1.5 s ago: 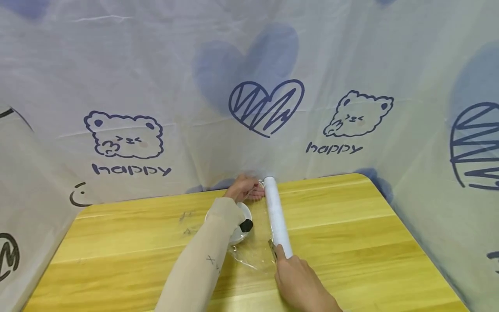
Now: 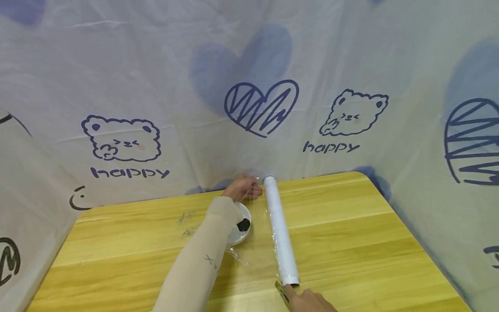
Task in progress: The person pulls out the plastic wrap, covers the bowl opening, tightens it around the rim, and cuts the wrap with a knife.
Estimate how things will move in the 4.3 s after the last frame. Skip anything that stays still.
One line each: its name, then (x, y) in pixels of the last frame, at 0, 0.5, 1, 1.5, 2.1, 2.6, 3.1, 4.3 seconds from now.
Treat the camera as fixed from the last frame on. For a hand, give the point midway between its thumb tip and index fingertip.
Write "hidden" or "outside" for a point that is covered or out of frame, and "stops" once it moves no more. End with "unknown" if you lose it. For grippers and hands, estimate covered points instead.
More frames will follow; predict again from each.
white bowl: (239, 221) (239, 221) (239, 221) (222, 228) stops
utility knife: hidden (299, 260) (311, 222) (322, 207) (329, 225) (332, 222) (333, 222) (333, 231)
clear plastic wrap sheet: (253, 233) (242, 230) stops
left hand: (256, 183) (248, 179) (220, 192) (213, 225) stops

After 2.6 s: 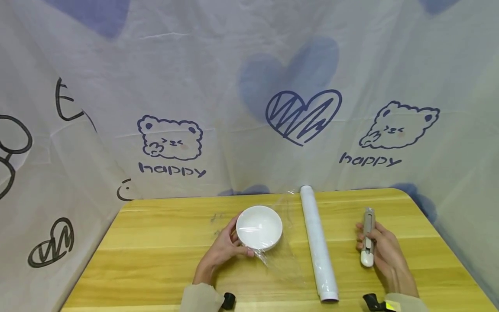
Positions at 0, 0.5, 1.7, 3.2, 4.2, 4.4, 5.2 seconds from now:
roll of plastic wrap: (317, 242) (317, 242) (317, 242) (317, 242) (317, 242) (320, 236) (352, 240)
utility knife: (368, 237) (370, 237) (372, 247) stops
right hand: (360, 220) (361, 224) (355, 213) (276, 261) (293, 248) (296, 247) (287, 231)

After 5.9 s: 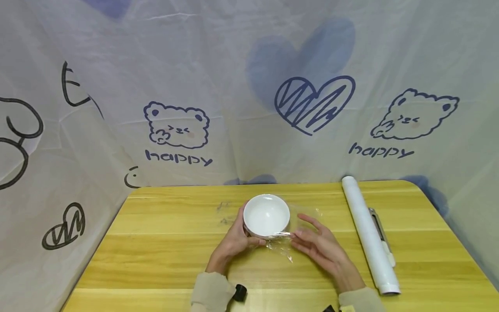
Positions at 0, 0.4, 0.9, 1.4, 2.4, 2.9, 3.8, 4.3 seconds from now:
right hand: (294, 220) (292, 230) (282, 235) (278, 238) (271, 239) (268, 237) (298, 219) (303, 219)

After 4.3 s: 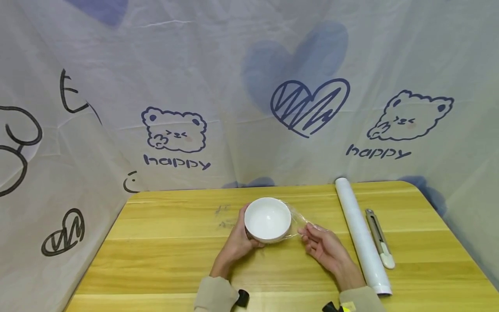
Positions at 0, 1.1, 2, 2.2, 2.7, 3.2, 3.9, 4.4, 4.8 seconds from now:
right hand: (302, 221) (292, 226) (293, 224) (299, 225) (298, 216) (298, 218) (302, 216) (297, 222) (293, 224)

